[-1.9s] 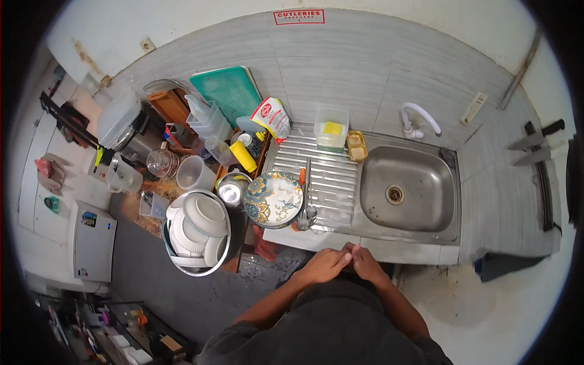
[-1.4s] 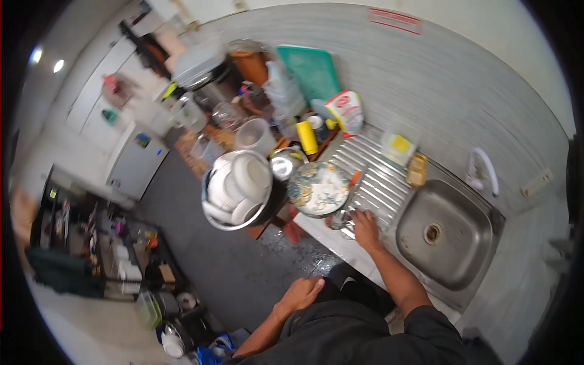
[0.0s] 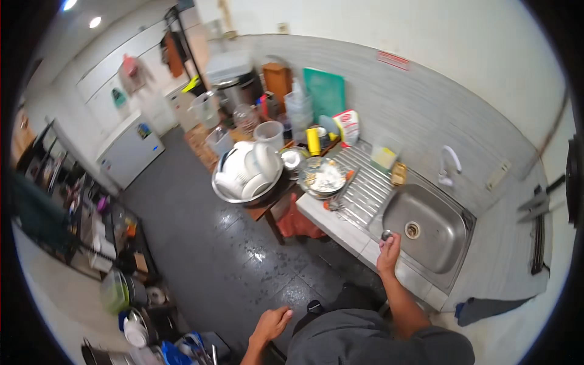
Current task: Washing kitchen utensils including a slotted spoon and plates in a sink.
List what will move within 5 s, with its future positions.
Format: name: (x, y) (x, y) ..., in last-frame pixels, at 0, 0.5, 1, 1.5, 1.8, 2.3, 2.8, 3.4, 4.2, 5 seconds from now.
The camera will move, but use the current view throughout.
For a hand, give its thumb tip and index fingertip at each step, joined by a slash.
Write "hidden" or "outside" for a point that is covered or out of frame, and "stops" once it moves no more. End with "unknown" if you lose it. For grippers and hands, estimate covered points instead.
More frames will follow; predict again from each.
small metal spoon: (387, 236) (426, 226) (430, 220) (433, 214) (432, 218) (433, 220) (435, 217) (443, 198) (440, 202) (431, 206)
left hand: (296, 313)/(290, 316) (315, 263)/(315, 276) (390, 244)/(385, 255) (379, 245)/(373, 258) (379, 246)/(373, 260) (376, 253)/(371, 262) (381, 253)/(375, 262) (385, 246)/(379, 255) (437, 217)/(442, 209) (432, 207)/(431, 211)
right hand: (393, 235)/(389, 235) (424, 220)/(426, 225) (448, 182)/(448, 182) (433, 196)/(436, 200) (429, 199)/(434, 202) (436, 193)/(434, 205) (436, 191)/(434, 202) (438, 190)/(436, 201) (445, 191)/(440, 201) (447, 183)/(448, 182)

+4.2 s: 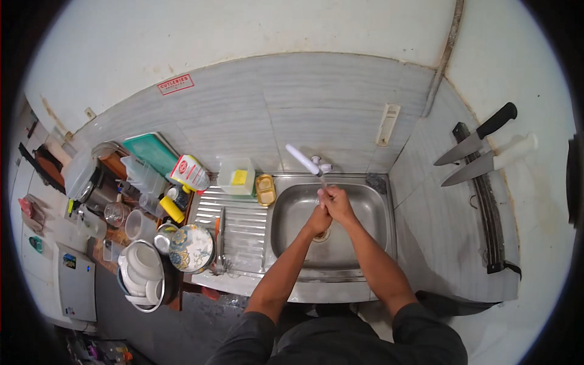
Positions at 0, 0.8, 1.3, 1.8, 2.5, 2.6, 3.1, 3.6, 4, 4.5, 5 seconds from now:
small metal spoon: (324, 199) (315, 211) (309, 227) (321, 225) (335, 223) (337, 223) (346, 214) (352, 221) (367, 203) (339, 228) (320, 236)
left hand: (332, 212)/(334, 199) (316, 212)/(319, 214) (306, 227)/(312, 221) (320, 241)/(325, 222) (328, 239)/(321, 212) (322, 244)/(316, 219) (330, 238)/(323, 211) (331, 232)/(326, 206) (339, 234)/(345, 209) (318, 265)/(318, 244) (259, 313)/(249, 295)
right hand: (319, 189)/(322, 202) (327, 163)/(328, 161) (317, 220)/(305, 223) (343, 218)/(343, 221) (349, 215)/(351, 218) (346, 222)/(349, 225) (352, 213)/(353, 214) (358, 218)/(358, 220) (365, 212)/(362, 213) (340, 235)/(341, 239) (321, 229)/(323, 235)

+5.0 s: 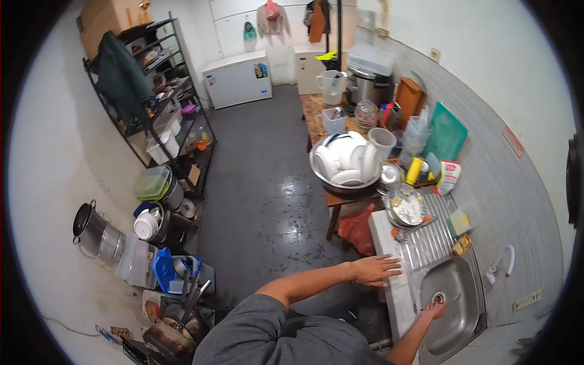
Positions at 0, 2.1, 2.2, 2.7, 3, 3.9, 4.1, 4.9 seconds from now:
small metal spoon: (438, 302) (261, 265) (259, 251) (248, 205) (250, 194) (265, 136) (265, 132) (259, 96)
left hand: (385, 285)/(401, 271) (262, 255)/(264, 248) (260, 238)/(262, 232) (248, 193)/(247, 187) (246, 178)/(251, 175) (264, 121)/(269, 121) (265, 115)/(271, 116) (263, 93)/(267, 93)
right hand: (444, 300)/(440, 304) (259, 244)/(256, 253) (260, 234)/(257, 243) (247, 196)/(246, 205) (252, 193)/(250, 201) (264, 144)/(260, 149) (266, 141)/(264, 145) unknown

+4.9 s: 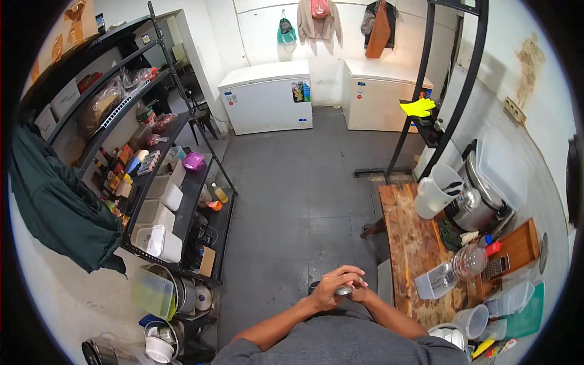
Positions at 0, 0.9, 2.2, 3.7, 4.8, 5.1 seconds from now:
small metal spoon: (344, 290) (337, 252) (378, 226) (454, 275) hidden hidden
left hand: (355, 286)/(360, 281) (348, 239)/(354, 237) (395, 221)/(398, 225) (458, 273)/(466, 271) (443, 265)/(449, 260) (438, 299)/(441, 296)

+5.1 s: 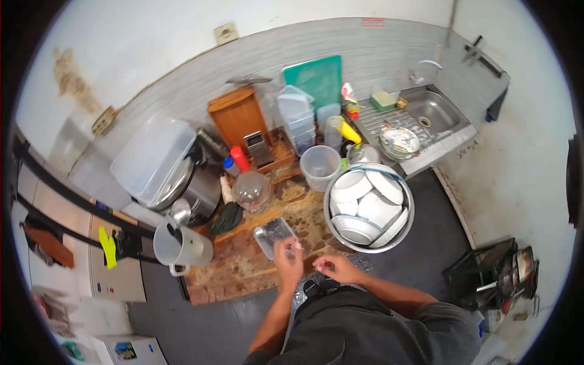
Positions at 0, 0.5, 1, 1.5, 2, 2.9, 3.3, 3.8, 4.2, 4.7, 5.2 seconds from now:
metal pasta server spoon: hidden hidden hidden hidden hidden (419, 127) (419, 127) (419, 127) (419, 127) (424, 130) (448, 110)
left hand: (299, 244)/(295, 241) (386, 259)/(384, 261) (436, 262)/(434, 262) (448, 208)/(446, 209) (456, 189)/(453, 193) (469, 169)/(471, 175) (474, 166)/(476, 171) (460, 180)/(460, 186) (465, 193)/(465, 197) (461, 178)/(462, 181) (433, 134)/(424, 137)
right hand: (320, 267)/(317, 265) (374, 272)/(374, 269) (421, 266)/(420, 265) (447, 218)/(447, 217) (455, 201)/(453, 198) (471, 170)/(468, 170) (473, 169)/(469, 170) (447, 164)/(445, 166) (399, 161)/(399, 169) (404, 155)/(405, 156) (441, 142)/(441, 145)

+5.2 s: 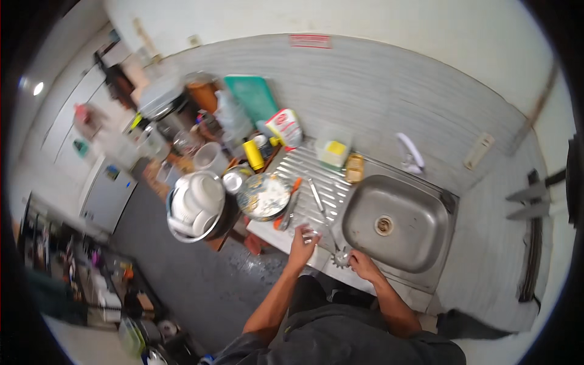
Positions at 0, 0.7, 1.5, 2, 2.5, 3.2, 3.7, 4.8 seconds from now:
metal pasta server spoon: (327, 224) (399, 210) (429, 199) (440, 196) (436, 199) (432, 202) (398, 195) (377, 201)
left hand: (319, 234)/(309, 225) (409, 211)/(395, 222) (409, 201)/(403, 214) (418, 187)/(412, 200) (414, 185)/(409, 194) (403, 180)/(397, 190) (373, 173)/(369, 185) (340, 181)/(352, 183)
right hand: (350, 258)/(349, 261) (409, 264)/(415, 252) (418, 213)/(419, 197) (411, 252)/(414, 245) (405, 261)/(408, 253) (404, 263)/(405, 256) (392, 265)/(392, 259) (397, 273)/(397, 268)

